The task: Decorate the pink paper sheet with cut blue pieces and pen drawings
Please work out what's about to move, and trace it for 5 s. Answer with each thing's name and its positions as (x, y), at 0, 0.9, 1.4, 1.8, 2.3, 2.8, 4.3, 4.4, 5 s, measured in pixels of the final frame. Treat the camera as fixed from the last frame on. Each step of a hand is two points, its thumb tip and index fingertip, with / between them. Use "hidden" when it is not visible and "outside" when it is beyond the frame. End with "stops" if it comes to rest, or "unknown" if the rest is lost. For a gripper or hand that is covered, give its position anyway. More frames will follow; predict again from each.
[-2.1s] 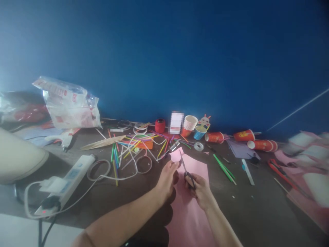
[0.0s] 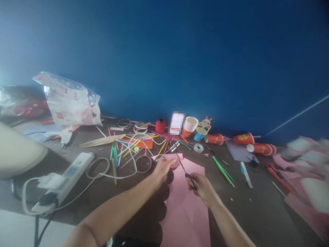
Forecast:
pink paper sheet with scalloped edge: (186, 208) (186, 207) (188, 207) (188, 208) (188, 205) (186, 204) (189, 205) (191, 205) (193, 205)
right hand: (186, 177)/(189, 183) (189, 177)/(193, 181) (190, 177)/(194, 181) (190, 178)/(194, 181) (189, 176)/(192, 180) (188, 174)/(192, 179) (190, 174)/(194, 178) stops

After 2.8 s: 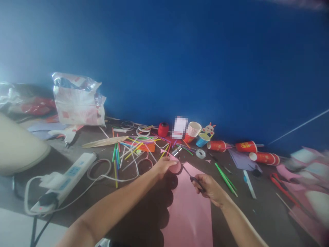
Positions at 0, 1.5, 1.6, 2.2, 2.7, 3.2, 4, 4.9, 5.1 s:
pink paper sheet with scalloped edge: (189, 211) (192, 213) (194, 213) (195, 213) stops

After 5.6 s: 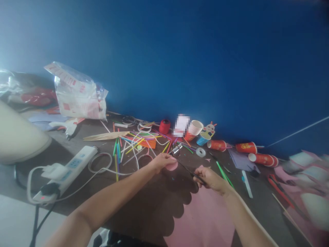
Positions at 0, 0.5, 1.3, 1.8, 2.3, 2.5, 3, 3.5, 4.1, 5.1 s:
black-handled scissors: (193, 175) (194, 175) (194, 176) (194, 177) (211, 184) (208, 221) (184, 189) (213, 193) (220, 189) (222, 191)
pink paper sheet with scalloped edge: (205, 217) (205, 217) (205, 217) (205, 217) (205, 217) (205, 217) (190, 203) (182, 200) (180, 206) (175, 202)
pink paper circle: (172, 164) (173, 166) (173, 168) (173, 168) (174, 166) (174, 164) (168, 185) (161, 200) (151, 201) hidden
left hand: (178, 161)/(176, 163) (179, 165)/(177, 166) (179, 167)/(177, 168) (179, 168)/(177, 169) (174, 160)/(177, 162) (172, 158)/(175, 160) (166, 178)/(169, 178) (166, 205)/(169, 209) (156, 202)/(160, 205) (146, 173)/(147, 177)
right hand: (192, 179)/(195, 179) (193, 179)/(195, 180) (194, 180)/(197, 182) (194, 180)/(197, 183) (210, 185)/(207, 186) (207, 223)/(205, 209) (182, 188)/(181, 186) (210, 197)/(211, 199) (226, 198)/(226, 198) (156, 211)/(156, 194)

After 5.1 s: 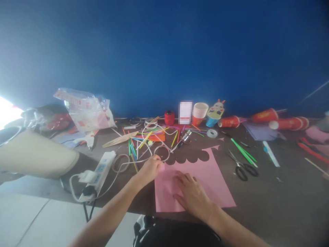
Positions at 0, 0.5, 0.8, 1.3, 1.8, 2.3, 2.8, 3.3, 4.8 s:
pink paper sheet with scalloped edge: (191, 183) (186, 172) (189, 169) (191, 168) (183, 168) stops
left hand: (161, 163)/(163, 167) (156, 162)/(160, 163) (162, 161)/(165, 163) (167, 178)/(171, 182) (164, 179)/(165, 185) (167, 166)/(171, 170) (188, 162)/(189, 158) (195, 181)/(201, 171) (193, 164)/(193, 165)
right hand: (178, 194)/(174, 180) (169, 178)/(170, 165) (172, 177)/(171, 164) (179, 183)/(176, 172) (183, 144)/(179, 144) (175, 160)/(172, 159) (198, 162)/(198, 166) (206, 166)/(203, 163) (187, 183)/(178, 176)

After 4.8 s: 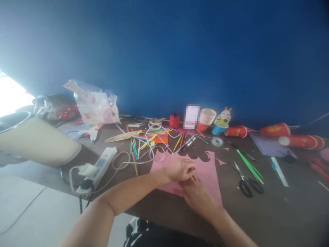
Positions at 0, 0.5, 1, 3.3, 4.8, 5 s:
right hand: (187, 190)/(177, 182) (176, 160)/(174, 162) (165, 146)/(162, 145) (169, 147)/(169, 144) (278, 166)/(277, 167) (272, 163)/(275, 165)

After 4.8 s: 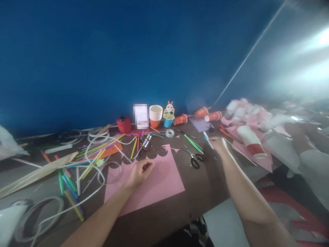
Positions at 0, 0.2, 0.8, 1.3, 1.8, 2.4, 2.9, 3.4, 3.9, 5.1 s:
small blue paper piece: (206, 139) (206, 139) (169, 157) (149, 167) (149, 167) (150, 168) (151, 169) (150, 166) stops
right hand: (208, 140)/(208, 141) (206, 139)/(207, 139) (173, 156)/(174, 158) (168, 163)/(168, 164) (160, 167)/(159, 166) (158, 168)/(156, 170) (157, 169)/(157, 171) (154, 167)/(154, 170) (154, 167)/(155, 171) (152, 165)/(154, 169)

